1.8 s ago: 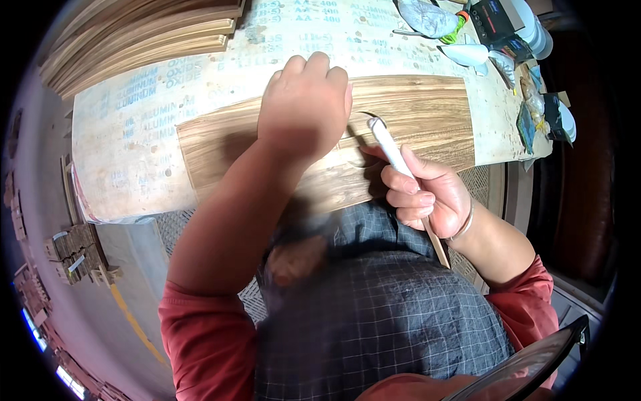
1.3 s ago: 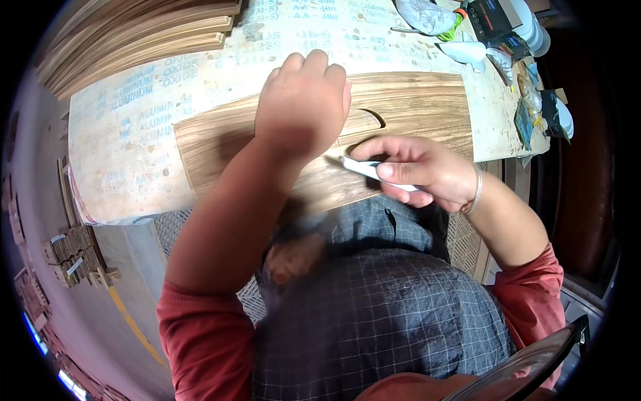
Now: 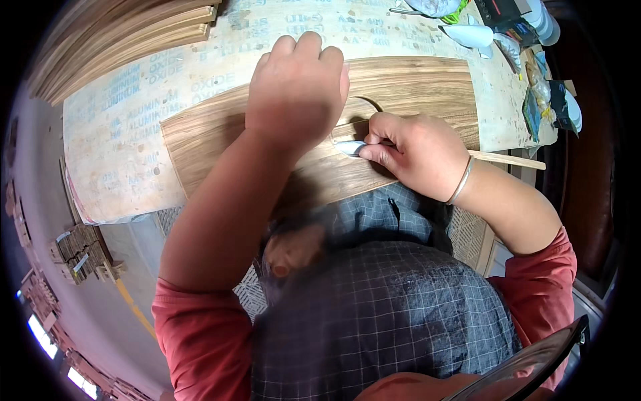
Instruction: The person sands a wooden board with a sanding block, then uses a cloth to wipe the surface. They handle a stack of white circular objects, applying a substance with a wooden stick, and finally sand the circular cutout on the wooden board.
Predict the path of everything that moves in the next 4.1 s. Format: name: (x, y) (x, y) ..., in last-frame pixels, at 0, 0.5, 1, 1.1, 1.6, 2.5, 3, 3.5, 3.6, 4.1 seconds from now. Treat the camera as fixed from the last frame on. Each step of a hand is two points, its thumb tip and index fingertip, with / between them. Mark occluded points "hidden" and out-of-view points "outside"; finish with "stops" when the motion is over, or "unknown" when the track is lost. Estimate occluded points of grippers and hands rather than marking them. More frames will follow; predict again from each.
wooden stick wrapped in white sandpaper: (441, 153) (453, 125) (463, 141) (469, 141) (448, 138) (478, 119) (458, 118) (469, 125) (470, 126) (451, 129)
right hand: (368, 153)/(377, 139) (401, 153)/(381, 139) (399, 156)/(371, 144) (407, 156)/(382, 141) (391, 157)/(359, 145) (409, 141)/(375, 135) (393, 149)/(361, 145) (407, 147)/(374, 137) (406, 147)/(373, 137) (385, 151)/(352, 142)

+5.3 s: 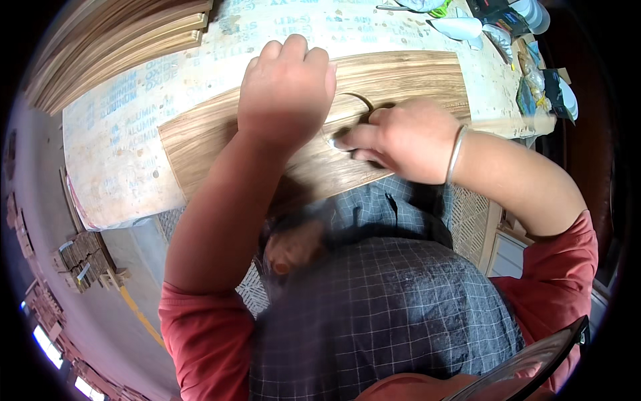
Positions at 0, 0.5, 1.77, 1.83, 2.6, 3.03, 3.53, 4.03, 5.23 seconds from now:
wooden stick wrapped in white sandpaper: (444, 128) (434, 132) (441, 133) (439, 133) (435, 137) (459, 117) (437, 134) (445, 114) (394, 186)
right hand: (369, 149)/(347, 142) (370, 145)/(350, 133) (360, 148)/(363, 130) (357, 147)/(364, 132) (374, 144)/(363, 135) (391, 148)/(386, 145) (366, 149)/(353, 141) (383, 150)/(355, 145) (360, 168)/(335, 155)

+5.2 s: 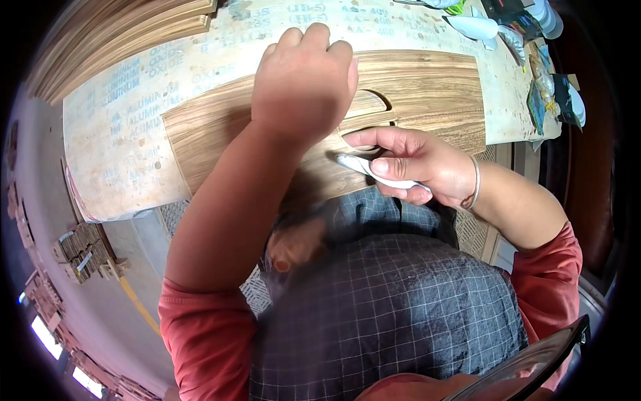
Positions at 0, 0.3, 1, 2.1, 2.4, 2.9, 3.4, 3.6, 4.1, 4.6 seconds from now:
wooden stick wrapped in white sandpaper: (409, 184) (444, 162) (450, 122) (456, 111) (460, 92) (463, 104) (442, 156) (411, 197) (405, 188) (403, 208)
right hand: (374, 164)/(347, 150) (384, 152)/(387, 147) (370, 134)/(388, 132) (384, 148)/(393, 134) (396, 147)/(409, 131) (394, 152)/(409, 137) (391, 148)/(403, 140) (375, 179)/(356, 160) (367, 165)/(352, 164) (376, 165)/(339, 145)

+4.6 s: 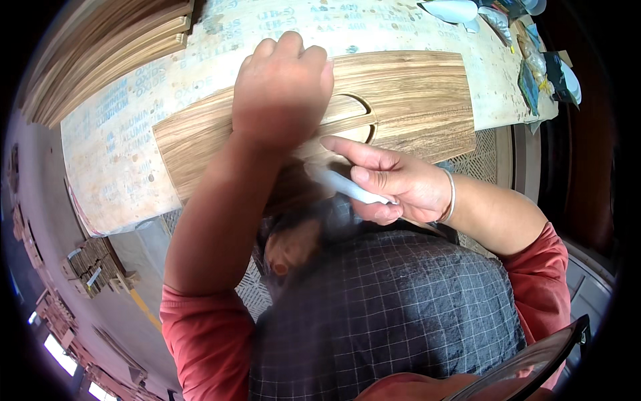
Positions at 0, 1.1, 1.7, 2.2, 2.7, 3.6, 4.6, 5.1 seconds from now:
wooden stick wrapped in white sandpaper: (387, 202) (455, 128) (426, 139) (427, 143) (429, 142) (423, 161) (443, 142) (421, 152)
right hand: (354, 160)/(319, 143) (386, 140)/(395, 121) (362, 151)/(371, 134) (357, 146)/(367, 128) (360, 146)/(365, 129) (373, 158)/(390, 156) (384, 144)/(399, 127) (355, 153)/(371, 139)

